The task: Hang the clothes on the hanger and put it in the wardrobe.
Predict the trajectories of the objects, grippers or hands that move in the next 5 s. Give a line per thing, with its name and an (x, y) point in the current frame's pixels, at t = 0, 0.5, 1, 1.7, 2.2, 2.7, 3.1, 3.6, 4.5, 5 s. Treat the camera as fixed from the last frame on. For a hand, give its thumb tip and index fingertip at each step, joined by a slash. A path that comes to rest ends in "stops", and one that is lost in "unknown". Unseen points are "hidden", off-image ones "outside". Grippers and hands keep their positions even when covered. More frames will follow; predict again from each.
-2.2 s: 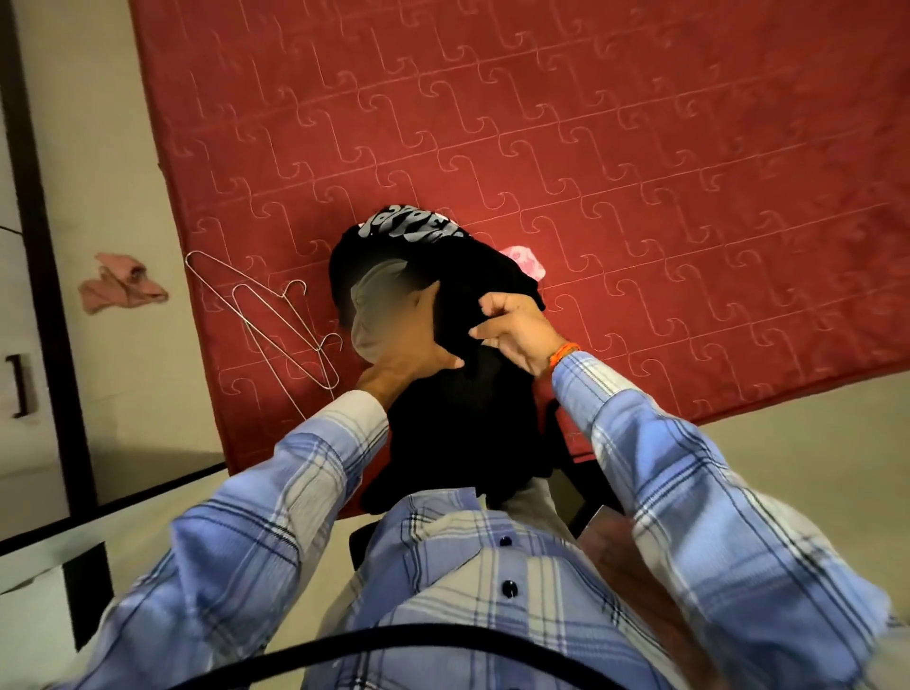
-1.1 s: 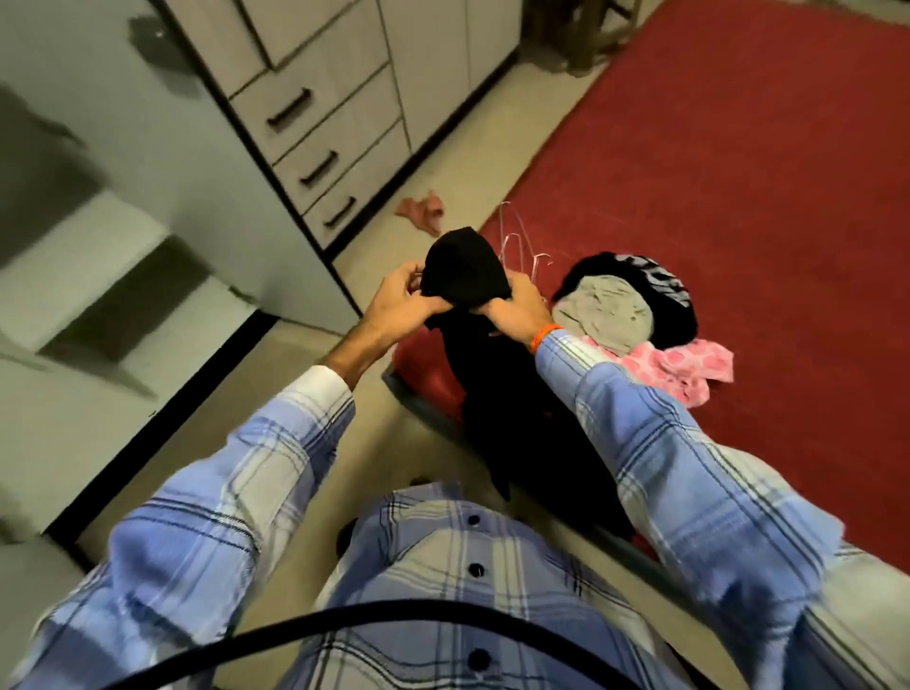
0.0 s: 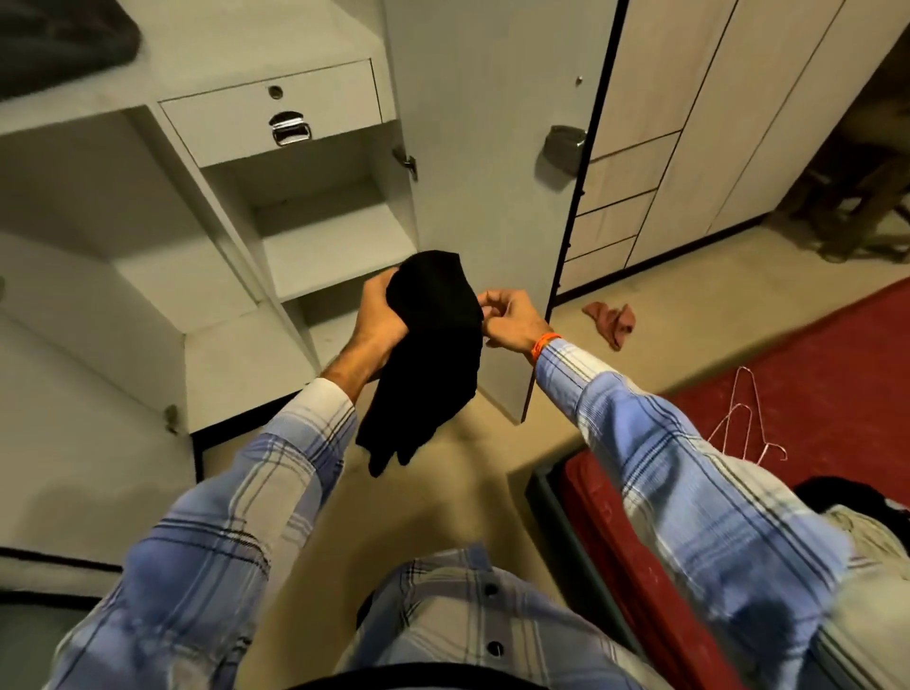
black trousers: (427, 356) (455, 391) (457, 390) (439, 406) (418, 394) (409, 380) (413, 394) (427, 383) (434, 394) (427, 394)
left hand: (409, 286)/(421, 283) (414, 319)/(420, 293) (406, 303)/(427, 296) (411, 301)/(419, 297) (403, 312)/(398, 307) (347, 269)/(359, 260) (292, 305)/(309, 297) (308, 315)/(300, 316) (327, 323)/(336, 316) (334, 342)/(328, 326)
right hand: (472, 328)/(466, 319) (449, 314)/(441, 305) (443, 300)/(424, 286) (440, 330)/(446, 311) (438, 303)/(424, 293) (458, 315)/(449, 307) (500, 292)/(486, 283) (517, 267)/(502, 274) (511, 289)/(497, 283) (498, 308)/(492, 285)

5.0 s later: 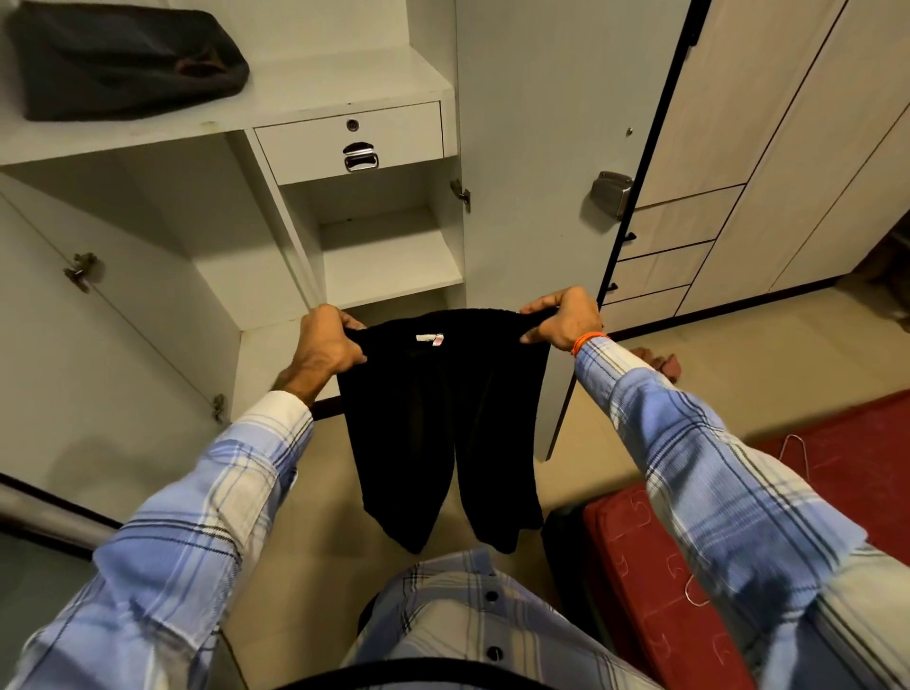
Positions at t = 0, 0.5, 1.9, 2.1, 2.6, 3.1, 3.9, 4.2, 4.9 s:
black trousers: (446, 413) (442, 390) (451, 407) (453, 406) (453, 372) (454, 391) (441, 373) (434, 364) (455, 396)
left hand: (366, 352)/(363, 336) (364, 306)/(365, 301) (437, 292)/(427, 296) (453, 322)/(453, 295) (419, 300)/(396, 282) (426, 299)/(415, 286) (413, 292)/(416, 293) (407, 234)/(413, 240) (416, 349)/(419, 351)
right hand: (526, 339)/(523, 315) (519, 299)/(529, 299) (444, 281)/(447, 292) (447, 298)/(447, 300) (470, 296)/(463, 275) (485, 297)/(477, 283) (481, 272)/(474, 265) (470, 335)/(471, 336) (491, 270)/(474, 292)

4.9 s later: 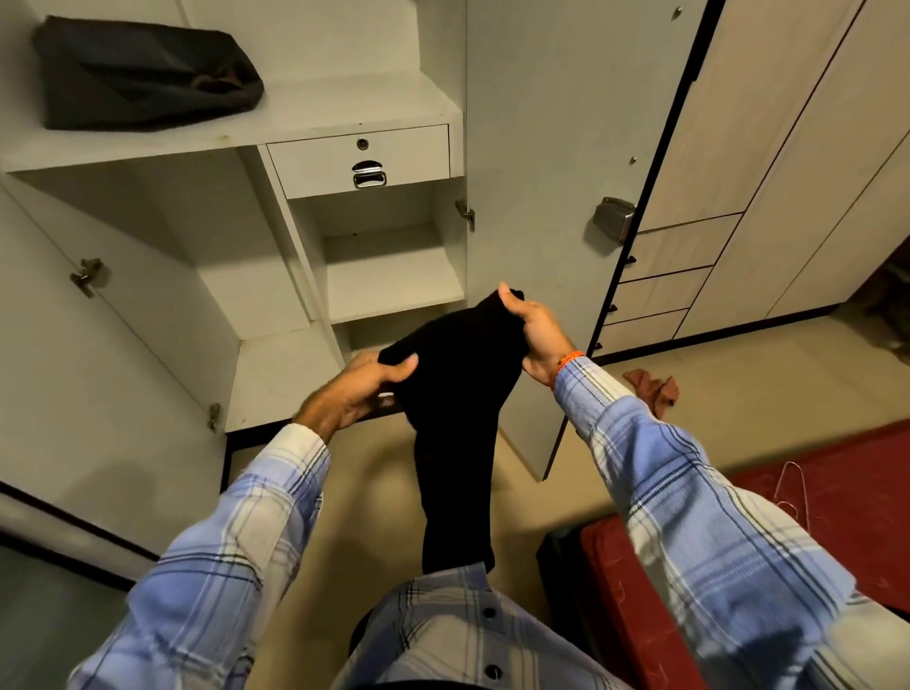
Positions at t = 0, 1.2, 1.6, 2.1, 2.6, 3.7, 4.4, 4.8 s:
black trousers: (456, 413) (437, 408) (459, 405) (437, 379) (418, 386) (444, 394) (457, 413) (446, 425)
left hand: (420, 364)/(422, 367) (375, 272)/(379, 293) (407, 353)/(412, 354) (403, 301)/(404, 299) (395, 303)/(392, 311) (384, 289)/(394, 303) (394, 340)/(396, 343) (393, 329)/(403, 343)
right hand: (496, 289)/(478, 310) (489, 310)/(469, 319) (499, 308)/(487, 324) (527, 278)/(509, 298) (495, 316)/(481, 325) (500, 332)/(491, 329) (510, 323)/(504, 336) (513, 324)/(534, 336)

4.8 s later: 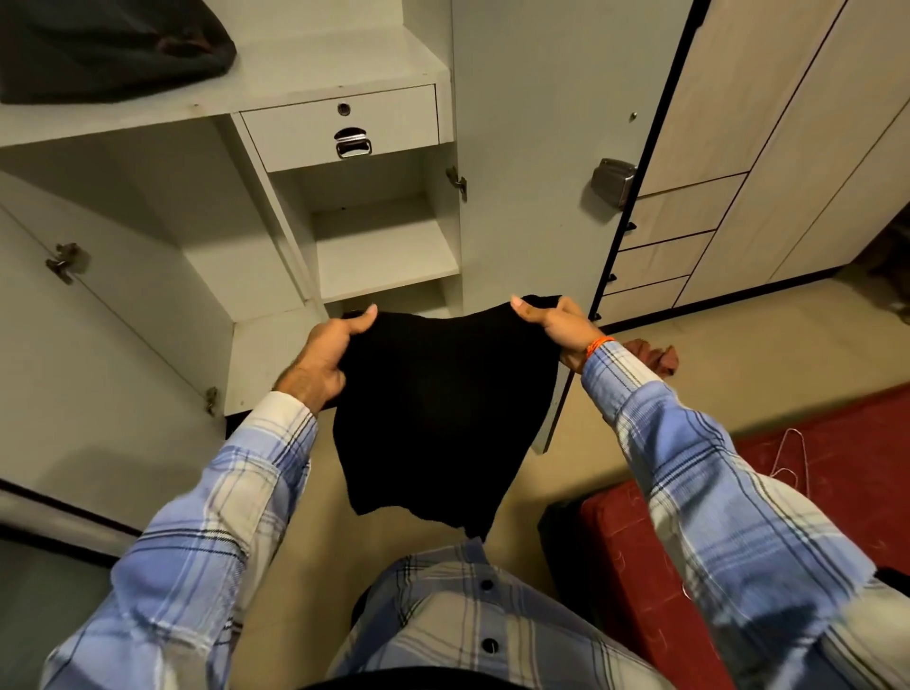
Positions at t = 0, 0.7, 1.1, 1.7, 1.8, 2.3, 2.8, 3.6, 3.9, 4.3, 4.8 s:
black trousers: (441, 405) (434, 376) (435, 385) (423, 391) (425, 392) (434, 383) (441, 414) (467, 418) (467, 426) (453, 444) (526, 452)
left hand: (380, 308)/(393, 323) (365, 318)/(360, 296) (372, 331)/(357, 301) (371, 326)/(350, 315) (370, 323)/(349, 315) (363, 327)/(344, 333) (360, 315)/(357, 326) (444, 387)/(439, 370) (450, 356)/(453, 372) (468, 364)/(462, 384) (551, 393)/(553, 399)
right hand: (508, 298)/(530, 310) (507, 306)/(532, 307) (507, 317)/(532, 312) (504, 327)/(505, 312) (506, 321)/(505, 317) (516, 304)/(512, 317) (492, 318)/(494, 340) (465, 338)/(454, 333) (481, 340)/(472, 335) (478, 365)/(481, 363) (608, 451)/(612, 436)

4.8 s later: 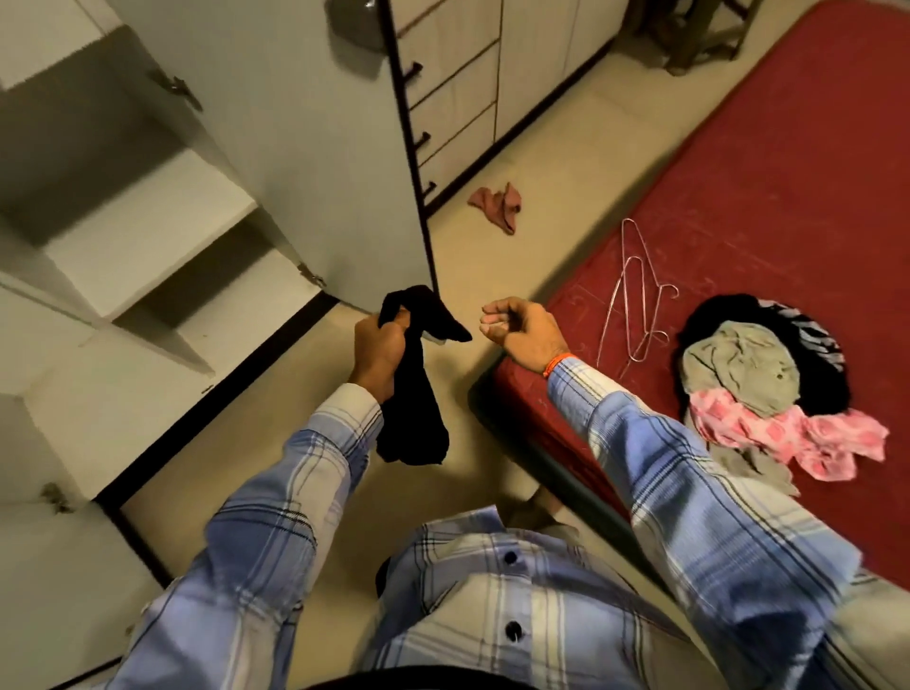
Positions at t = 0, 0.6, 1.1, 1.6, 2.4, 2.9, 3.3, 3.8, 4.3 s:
black trousers: (414, 381) (563, 330) (570, 349) (563, 351) (564, 355) (563, 354) (562, 355) (536, 320) (424, 335)
metal wire hanger: (640, 289) (640, 289) (640, 289) (645, 269) (628, 318) (626, 325) (625, 327) (610, 312) (479, 313)
left hand: (408, 310)/(413, 315) (568, 280)/(559, 287) (586, 300)/(570, 307) (587, 304)/(565, 314) (587, 309)/(569, 318) (587, 310)/(570, 320) (586, 308)/(570, 319) (543, 272)/(529, 296) (383, 275)/(388, 295)
right hand: (487, 336)/(484, 319) (637, 330)/(635, 322) (633, 354)/(633, 348) (622, 339)/(627, 340) (630, 344)/(643, 351) (626, 337)/(631, 347) (641, 331)/(629, 330) (626, 289)/(611, 301) (482, 261)/(475, 280)

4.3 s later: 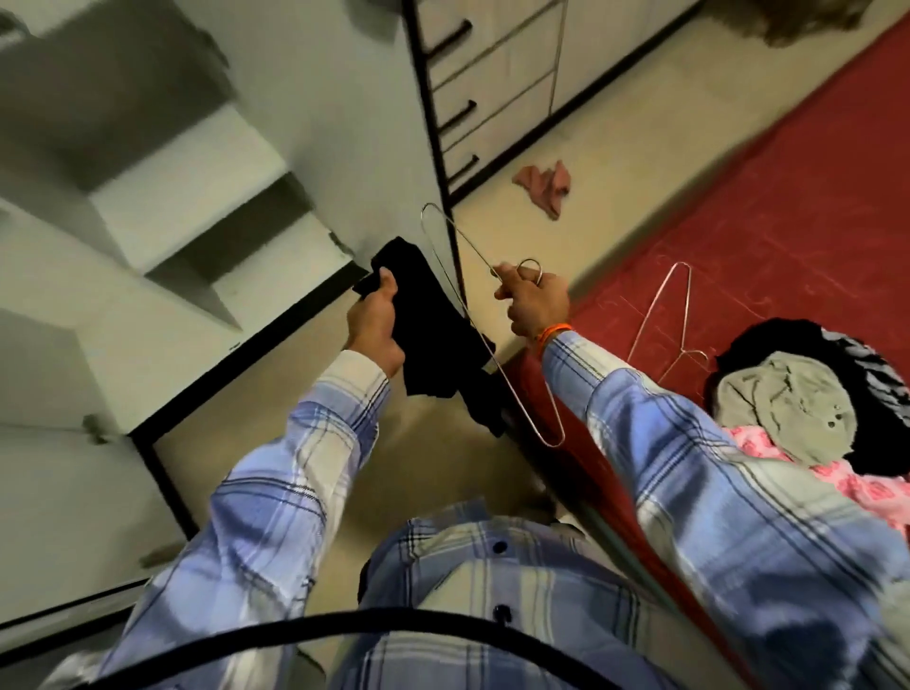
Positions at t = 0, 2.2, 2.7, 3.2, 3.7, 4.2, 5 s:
black trousers: (431, 334) hidden hidden (146, 413) (164, 395) (186, 393) (218, 371)
metal wire hanger: (491, 320) (49, 323) (34, 344) (53, 320) (60, 303) (84, 292) (107, 291)
right hand: (501, 263)/(491, 283) (16, 275)/(53, 312) (10, 289)/(54, 303) outside/(61, 284) outside/(21, 275) outside/(44, 257) (38, 227)/(62, 258)

